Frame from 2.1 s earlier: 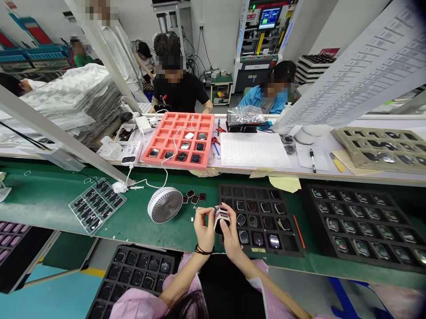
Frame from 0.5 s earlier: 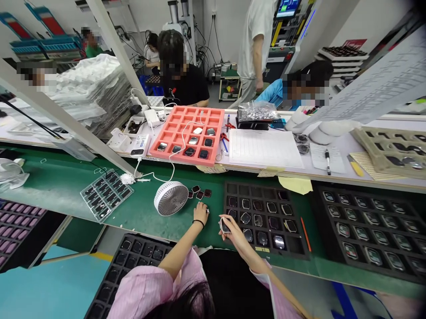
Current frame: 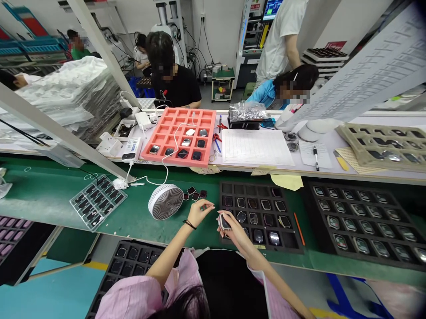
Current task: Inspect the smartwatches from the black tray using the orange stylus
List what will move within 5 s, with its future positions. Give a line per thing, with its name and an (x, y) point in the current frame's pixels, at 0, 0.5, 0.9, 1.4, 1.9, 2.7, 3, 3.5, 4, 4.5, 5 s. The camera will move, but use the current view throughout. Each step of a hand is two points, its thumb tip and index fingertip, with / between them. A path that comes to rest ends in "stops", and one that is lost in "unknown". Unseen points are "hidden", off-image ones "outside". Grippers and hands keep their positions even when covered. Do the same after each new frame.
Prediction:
stack of pink smartwatches: (224, 222) (228, 223) (227, 226) (224, 228) (223, 232) (224, 227) (219, 225) (224, 216) stops
left hand: (215, 207)/(214, 207) (219, 227)/(221, 228) (219, 229)/(220, 231) (217, 233)/(221, 235) (216, 237)/(217, 236) (215, 222)/(218, 209) (213, 214)/(223, 204) (203, 209)/(206, 211) (205, 217)/(203, 212) (204, 217)/(202, 212) (201, 212)/(200, 210)
right hand: (223, 213)/(219, 213) (228, 212)/(219, 211) (225, 215)/(218, 213) (221, 220)/(216, 216) (220, 221)/(216, 222) (224, 219)/(220, 218) (218, 219)/(215, 216) (225, 210)/(223, 211) stops

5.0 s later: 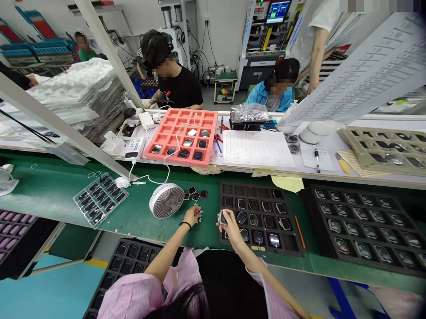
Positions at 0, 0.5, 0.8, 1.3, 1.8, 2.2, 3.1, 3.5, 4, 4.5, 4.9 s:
silver smartwatch with yellow-taped battery: hidden hidden hidden hidden hidden hidden hidden hidden hidden (219, 221) (208, 216)
left hand: (202, 212)/(200, 210) (202, 206)/(201, 208) (219, 210)/(220, 211) (220, 214)/(222, 210) (218, 214)/(220, 210) (218, 215)/(221, 209) (224, 226)/(222, 206) (220, 224)/(228, 209) (226, 223)/(228, 208) (229, 229)/(230, 210) (222, 225)/(218, 211)
right hand: (224, 211)/(223, 212) (224, 211)/(223, 212) (228, 209)/(225, 209) (226, 212)/(224, 209) (223, 214)/(221, 210) (225, 213)/(222, 210) (224, 210)/(222, 208) (219, 216)/(224, 202) (225, 215)/(222, 204) (221, 223)/(218, 216) (222, 218)/(219, 213)

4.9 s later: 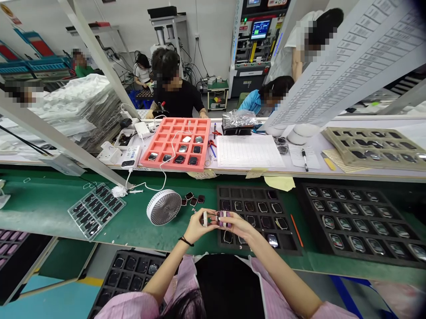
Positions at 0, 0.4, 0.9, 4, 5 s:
stack of pink smartwatches: (222, 219) (219, 222) (214, 224) (216, 226) (216, 227)
silver smartwatch with yellow-taped battery: (205, 219) (203, 223) (204, 227) (208, 201) (195, 217)
left hand: (219, 227)/(214, 214) (207, 213)/(206, 216) (207, 216)/(208, 218) (218, 199)/(227, 186) (188, 210)/(194, 191)
right hand: (219, 220)/(215, 216) (212, 223)/(213, 220) (208, 220)/(211, 226) (209, 220)/(208, 222) (209, 231)/(212, 229)

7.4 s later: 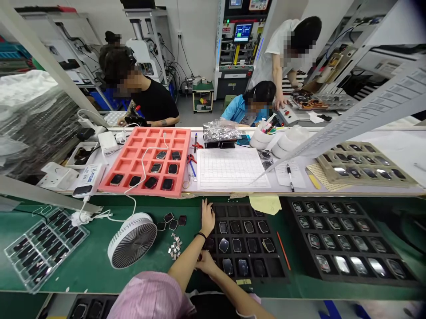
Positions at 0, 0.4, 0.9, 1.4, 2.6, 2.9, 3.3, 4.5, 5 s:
stack of pink smartwatches: (200, 258) (199, 252) (191, 253) (216, 223) hidden hidden hidden hidden hidden
left hand: (214, 212)/(215, 204) (198, 256)/(203, 236) (188, 261)/(192, 247) (215, 228)/(213, 216) (182, 270)/(184, 260) (186, 264)/(185, 253) (181, 263)/(184, 255) (257, 204)/(259, 201) unknown
right hand: (186, 266)/(192, 261) (197, 252)/(195, 249) (189, 254)/(192, 253) (218, 218)/(218, 217) (223, 230)/(220, 219) (199, 260)/(195, 254) (197, 267)/(190, 263) (250, 212)/(246, 203) (266, 246)/(262, 236)

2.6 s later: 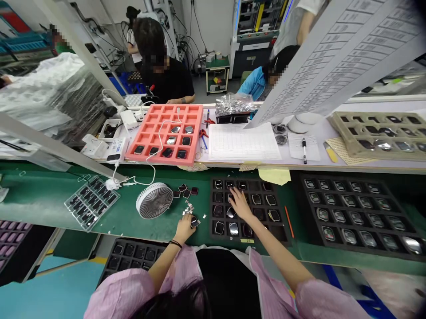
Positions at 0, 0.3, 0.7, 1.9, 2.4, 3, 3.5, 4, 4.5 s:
left hand: (193, 226)/(195, 219) (197, 222)/(196, 214) (192, 221)/(194, 215) (265, 178)/(267, 175) unknown
right hand: (230, 198)/(228, 189) (207, 219)/(204, 215) (206, 224)/(200, 220) (257, 185)/(254, 177) (270, 213)/(267, 205) (277, 217)/(280, 210) (277, 218)/(278, 212) stops

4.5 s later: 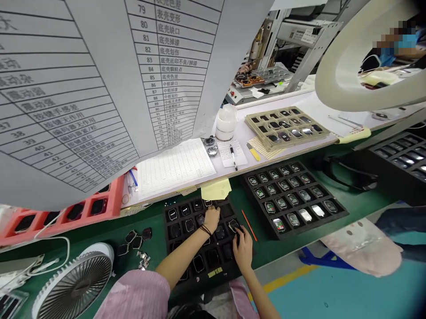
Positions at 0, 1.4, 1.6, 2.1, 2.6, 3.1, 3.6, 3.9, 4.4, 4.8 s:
stack of purple and silver smartwatches: hidden (189, 256) (183, 276) (176, 284) (174, 286) (164, 305) outside outside (171, 302) (173, 294)
left hand: (222, 217)/(219, 212) (189, 279)/(194, 253) (179, 292)/(186, 264) (161, 275)/(161, 268) (156, 275)/(159, 273) outside outside outside (152, 289)/(152, 288) (164, 282)/(162, 276)
right hand: (236, 236)/(234, 229) (186, 265)/(185, 259) (172, 284)/(173, 274) (173, 273)/(168, 270) (172, 274)/(163, 276) (166, 282)/(155, 288) (157, 296)/(150, 318) (153, 302)/outside (166, 290)/(159, 287) (170, 280)/(163, 278)

